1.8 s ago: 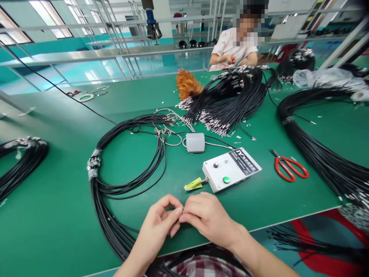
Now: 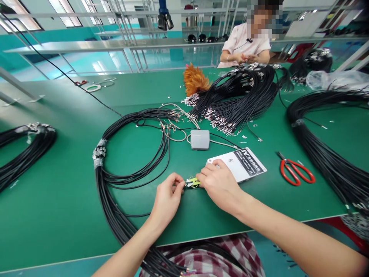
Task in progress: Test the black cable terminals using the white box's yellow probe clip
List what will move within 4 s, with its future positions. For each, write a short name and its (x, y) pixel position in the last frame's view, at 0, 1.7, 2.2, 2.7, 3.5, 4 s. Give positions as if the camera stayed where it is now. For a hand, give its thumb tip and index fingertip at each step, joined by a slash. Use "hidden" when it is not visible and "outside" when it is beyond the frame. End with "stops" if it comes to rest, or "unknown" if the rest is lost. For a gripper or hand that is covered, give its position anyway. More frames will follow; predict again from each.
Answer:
black cable with stripped wire ends: (183, 187) (143, 140) (159, 161) hidden hidden hidden
black cable with stripped wire ends: hidden hidden hidden (148, 245) (188, 202) (184, 204)
left hand: (186, 181)/(185, 187) (152, 130)/(149, 137) (161, 163)/(163, 161) (139, 254)/(150, 253) (188, 206)/(188, 213) (184, 207)/(185, 213)

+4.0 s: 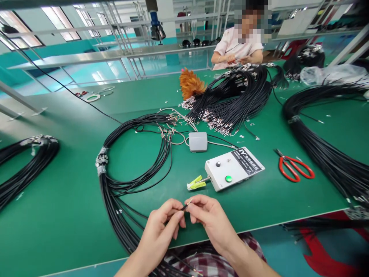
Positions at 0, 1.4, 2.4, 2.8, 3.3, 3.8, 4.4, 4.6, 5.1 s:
black cable with stripped wire ends: (184, 207) (190, 206) (185, 187) (184, 187) (180, 189) (144, 153) hidden hidden hidden
black cable with stripped wire ends: hidden hidden hidden hidden hidden hidden (193, 245) (192, 218) (191, 213)
left hand: (184, 209)/(185, 215) (185, 203)/(189, 213) (185, 184)/(185, 192) (185, 184)/(185, 191) (179, 186)/(179, 191) (150, 153)/(149, 155) (188, 243)/(194, 252) (190, 221)/(197, 222) (191, 217)/(193, 225)
right hand: (186, 206)/(187, 206) (193, 200)/(198, 208) (197, 183)/(199, 183) (240, 187)/(234, 186) (240, 193)/(232, 194) (230, 212)/(222, 211) (224, 215)/(217, 212) (208, 215)/(203, 214) (198, 206)/(198, 212)

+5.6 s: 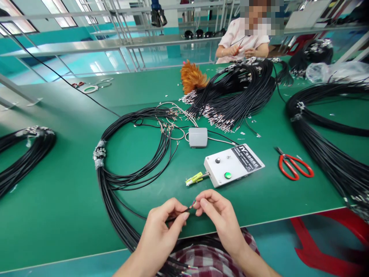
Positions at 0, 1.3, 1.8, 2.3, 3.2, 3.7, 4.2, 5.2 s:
black cable with stripped wire ends: (187, 209) (188, 212) (192, 214) (190, 211) (188, 202) (187, 204) (187, 207) (178, 188)
left hand: (187, 211)/(187, 221) (184, 215)/(188, 221) (191, 215)/(193, 226) (192, 211)/(193, 221) (195, 199)/(190, 202) (189, 200)/(187, 203) (184, 203)/(186, 207) (177, 184)/(180, 188)
right hand: (200, 199)/(196, 203) (195, 215)/(194, 216) (197, 210)/(197, 216) (199, 208)/(198, 210) (186, 203)/(189, 210) (192, 202)/(191, 208) (193, 203)/(191, 209) (198, 179)/(195, 176)

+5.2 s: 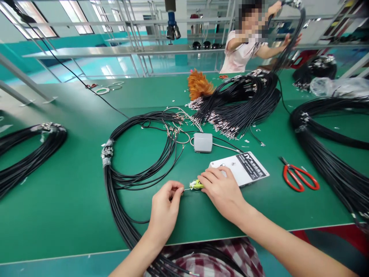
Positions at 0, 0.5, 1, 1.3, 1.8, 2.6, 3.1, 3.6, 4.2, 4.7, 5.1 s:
black cable with stripped wire ends: hidden hidden hidden hidden hidden hidden (183, 273) (191, 219) (193, 207) stops
left hand: (182, 187)/(184, 191) (186, 185)/(189, 188) (186, 184)/(190, 188) (187, 184)/(189, 188) (176, 182)/(178, 183) (182, 255)/(185, 268) (177, 268)/outside (189, 223)/(191, 224) (193, 205)/(197, 217) (190, 202)/(195, 206) (193, 207)/(193, 217)
right hand: (202, 183)/(199, 181) (202, 181)/(203, 184) (204, 186)/(204, 180) (244, 195)/(238, 197) (241, 199)/(237, 200) (232, 212)/(226, 211) (231, 211)/(226, 210) (217, 219)/(213, 215) (200, 201)/(197, 204) (195, 203)/(196, 206) (201, 198)/(199, 204)

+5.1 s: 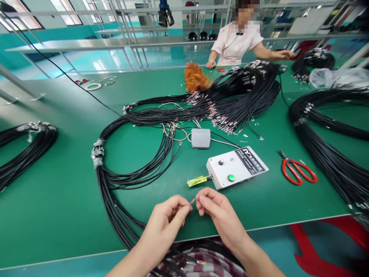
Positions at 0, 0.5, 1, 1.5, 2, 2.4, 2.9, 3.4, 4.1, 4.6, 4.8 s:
black cable with stripped wire ends: (190, 204) (189, 207) (187, 206) (190, 204) (187, 201) (183, 200) (188, 200) (190, 201) (182, 187) (186, 184) (186, 184)
left hand: (191, 205)/(191, 215) (191, 207)/(189, 218) (191, 205)/(189, 215) (197, 205)/(196, 201) (187, 193)/(185, 200) (186, 193)/(188, 196) (188, 199)/(187, 202) (188, 203)/(191, 208) (184, 186)/(183, 190) (187, 182)/(188, 187) (187, 182)/(188, 186)
right hand: (199, 195)/(197, 202) (198, 196)/(197, 200) (200, 199)/(198, 205) (192, 202)/(193, 210) (189, 201)/(188, 204) (183, 200)/(185, 206) (191, 200)/(191, 208) (192, 204)/(194, 207) (202, 178)/(199, 177) (203, 177)/(201, 180) (201, 181)/(200, 179)

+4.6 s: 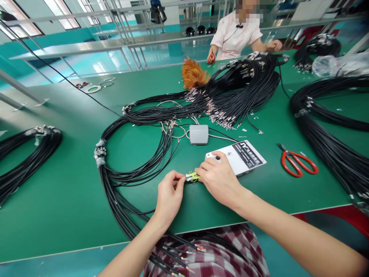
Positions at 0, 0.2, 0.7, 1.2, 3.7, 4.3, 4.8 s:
black cable with stripped wire ends: (184, 179) (185, 179) (184, 179) (175, 185) hidden hidden hidden
left hand: (185, 177)/(186, 182) (185, 178)/(186, 182) (186, 178)/(186, 182) (178, 187)/(175, 178) (183, 199)/(188, 211) (179, 195)/(183, 189) (178, 194)/(181, 186)
right hand: (201, 173)/(199, 175) (199, 176)/(198, 174) (234, 186)/(229, 187) (230, 197)/(224, 199) (190, 194)/(189, 195) (185, 195)/(185, 194) (182, 192)/(180, 195)

